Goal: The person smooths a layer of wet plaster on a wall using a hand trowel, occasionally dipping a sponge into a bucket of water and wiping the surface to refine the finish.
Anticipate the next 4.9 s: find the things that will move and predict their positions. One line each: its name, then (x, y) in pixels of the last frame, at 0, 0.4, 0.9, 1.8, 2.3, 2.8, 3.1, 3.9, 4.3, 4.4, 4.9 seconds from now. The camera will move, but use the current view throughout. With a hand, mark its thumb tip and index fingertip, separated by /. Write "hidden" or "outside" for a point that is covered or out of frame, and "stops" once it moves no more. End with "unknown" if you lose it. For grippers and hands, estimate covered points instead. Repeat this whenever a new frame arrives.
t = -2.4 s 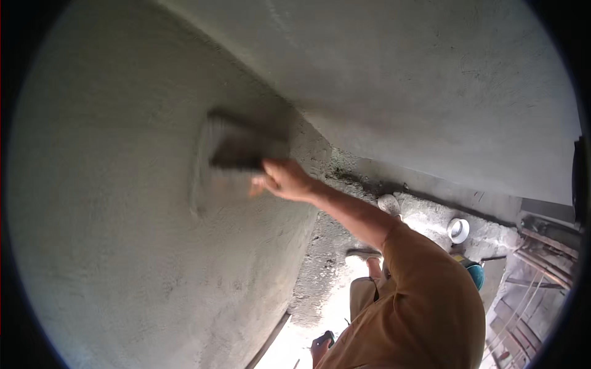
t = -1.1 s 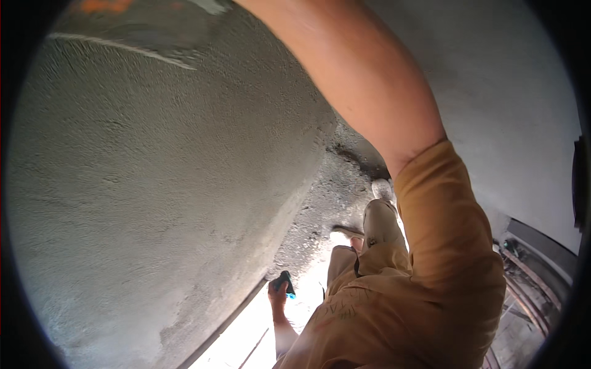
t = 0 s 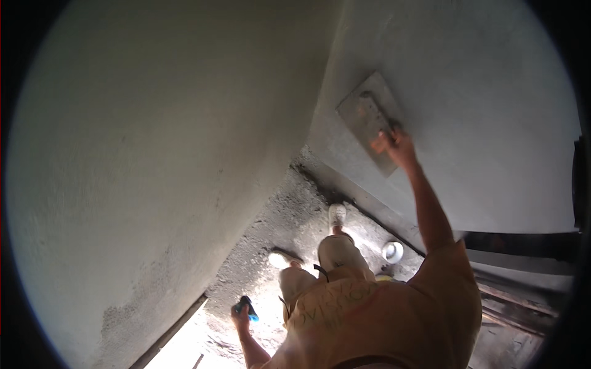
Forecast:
rectangular plastering trowel: (373, 122) (380, 141) (285, 143) (311, 22) (298, 114) (282, 172) (286, 164) (312, 182) (295, 173) (288, 156) (305, 105)
blue-green sponge: (247, 308) (242, 309) (243, 334) (207, 307) (217, 322) (215, 312) (216, 327) (222, 319) (218, 311) (218, 309) (224, 311)
left hand: (246, 304)/(240, 303) (242, 306)/(237, 305) (244, 330)/(242, 329) (212, 306)/(203, 303) (220, 320)/(211, 318) (220, 309)/(210, 306) (220, 324)/(212, 320) (225, 318)/(217, 313) (222, 310)/(214, 305) (223, 307)/(214, 303) (228, 308)/(218, 305)
right hand: (381, 133)/(385, 135) (385, 146)/(393, 146) (297, 155)/(301, 135) (312, 26)/(323, 15) (304, 122)/(310, 111) (288, 174)/(292, 167) (300, 165)/(301, 162) (313, 180)/(310, 178) (307, 170)/(304, 167) (301, 157)/(298, 154) (319, 113)/(313, 109)

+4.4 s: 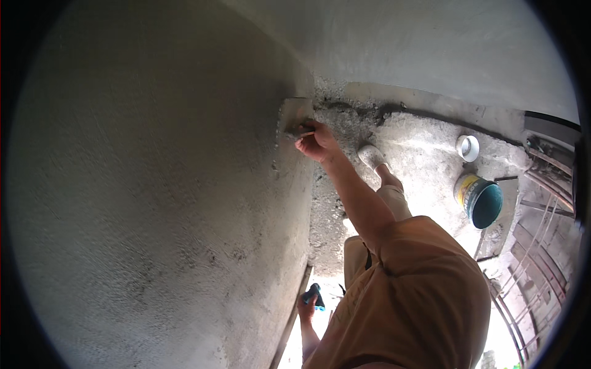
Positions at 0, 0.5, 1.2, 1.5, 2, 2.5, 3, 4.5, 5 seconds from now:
rectangular plastering trowel: (294, 129) (265, 65) hidden (264, 58) (136, 84) (237, 37) (149, 5) (262, 86) (205, 47)
blue-green sponge: (314, 296) (318, 299) (309, 295) (318, 314) (304, 300) (314, 303) (306, 302) (323, 299) (309, 302)
left hand: (318, 294)/(310, 291) (321, 296)/(312, 294) (314, 295)/(302, 294) (324, 310)/(314, 311) (308, 297)/(296, 296) (319, 301)/(308, 300) (310, 299)/(299, 298) (326, 297)/(316, 295) (318, 299)/(307, 298)
right hand: (308, 119)/(303, 120) (290, 59)/(278, 61) unknown

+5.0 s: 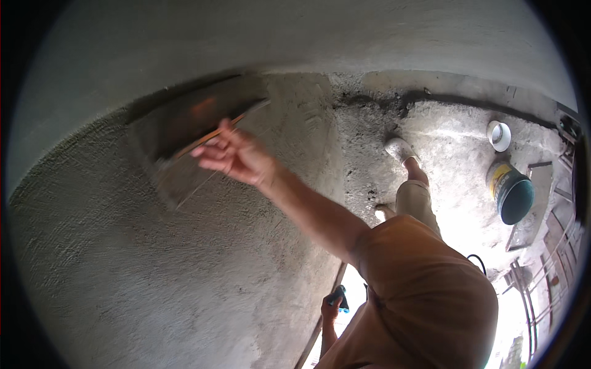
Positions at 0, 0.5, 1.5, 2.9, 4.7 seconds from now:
rectangular plastering trowel: (196, 137) (221, 174) (148, 152) (120, 299) (119, 226)
blue-green sponge: (339, 298) (339, 297) (357, 290) (366, 295) (400, 290)
left hand: (346, 296)/(338, 293) (341, 296)/(334, 295) (358, 290)/(349, 288) (358, 281)/(355, 280) (396, 292)/(396, 290)
right hand: (241, 117)/(222, 130) (250, 160)/(231, 168) (183, 117)/(157, 146) (123, 302)/(131, 290) (109, 244)/(110, 211)

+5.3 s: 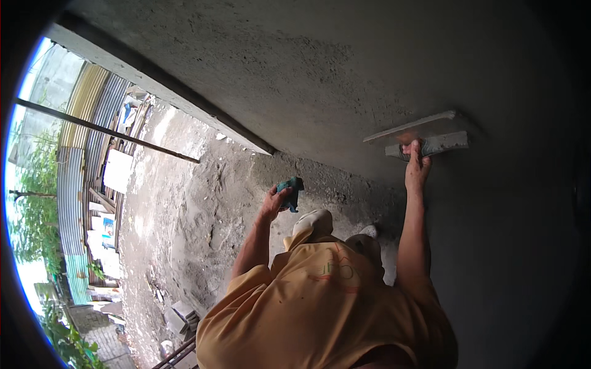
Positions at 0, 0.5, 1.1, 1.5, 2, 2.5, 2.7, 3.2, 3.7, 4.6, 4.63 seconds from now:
rectangular plastering trowel: (420, 137) (402, 314) (267, 357) (245, 349) (218, 338) (260, 357) (283, 357) (350, 326) (381, 277) (362, 239) (358, 242)
blue-green sponge: (290, 193) (251, 190) (286, 219) (299, 300) (306, 311) (305, 283) (290, 259) (266, 233) (251, 254) hidden hidden
teal bucket with yellow label: (318, 336) (318, 336) (318, 336) (318, 336) (317, 333) (327, 302) (329, 262) (271, 199) (238, 228) (245, 229) (245, 229)
left hand: (289, 189)/(288, 189) (249, 187)/(250, 185) (298, 224)/(296, 222) (309, 311)/(305, 297) (314, 317)/(312, 311) (315, 286)/(312, 281) (306, 256)/(299, 253) (265, 220)/(270, 226) (247, 245)/(252, 246) (270, 233)/(264, 230) (272, 235)/(266, 232)
right hand: (416, 144)/(410, 150) (393, 312)/(392, 310) (267, 355)/(261, 351) (244, 347)/(241, 347) (217, 338)/(213, 337) (257, 355)/(255, 356) (278, 355)/(278, 356) (342, 329)/(346, 336) (376, 280)/(383, 282) (356, 244)/(362, 245) (355, 245)/(361, 246)

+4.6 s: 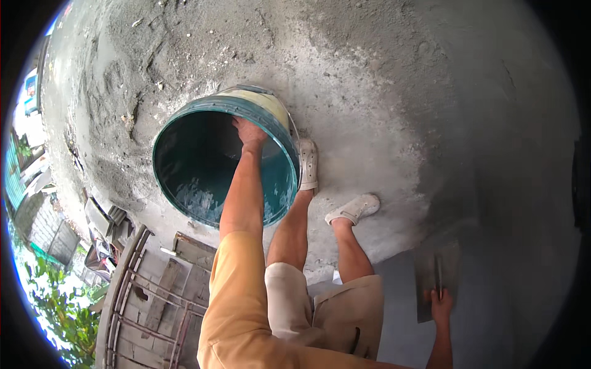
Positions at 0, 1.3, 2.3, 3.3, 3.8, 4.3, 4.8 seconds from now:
rectangular plastering trowel: (437, 281) (439, 272) (461, 293) hidden hidden hidden (465, 312)
blue-green sponge: hidden hidden (254, 285) hidden hidden hidden (236, 142)
left hand: (263, 123)/(252, 109) (280, 123)/(273, 116) (237, 302)/(231, 261) unknown
right hand: (434, 291)/(436, 289) (441, 288)/(446, 287) (452, 314)/(457, 301) unknown

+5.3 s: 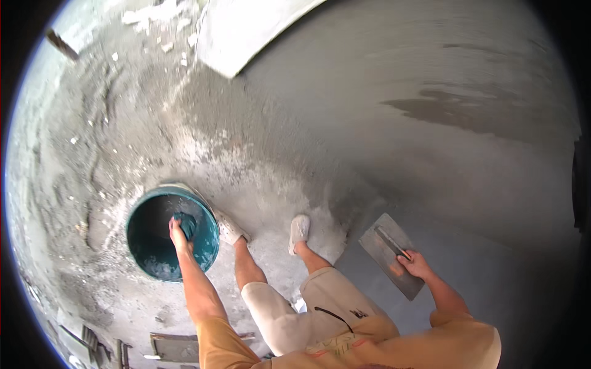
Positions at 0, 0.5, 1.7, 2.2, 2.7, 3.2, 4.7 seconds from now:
rectangular plastering trowel: (394, 256) (385, 237) (409, 259) (546, 203) hidden hidden hidden
blue-green sponge: (185, 225) (494, 235) hidden (322, 228) (201, 278) (157, 313) (164, 311)
left hand: (178, 220)/(176, 215) (497, 241)/(488, 210) unknown
right hand: (400, 259)/(403, 260) (390, 247)/(389, 241) (414, 260)/(408, 261) (543, 214)/(539, 205) unknown

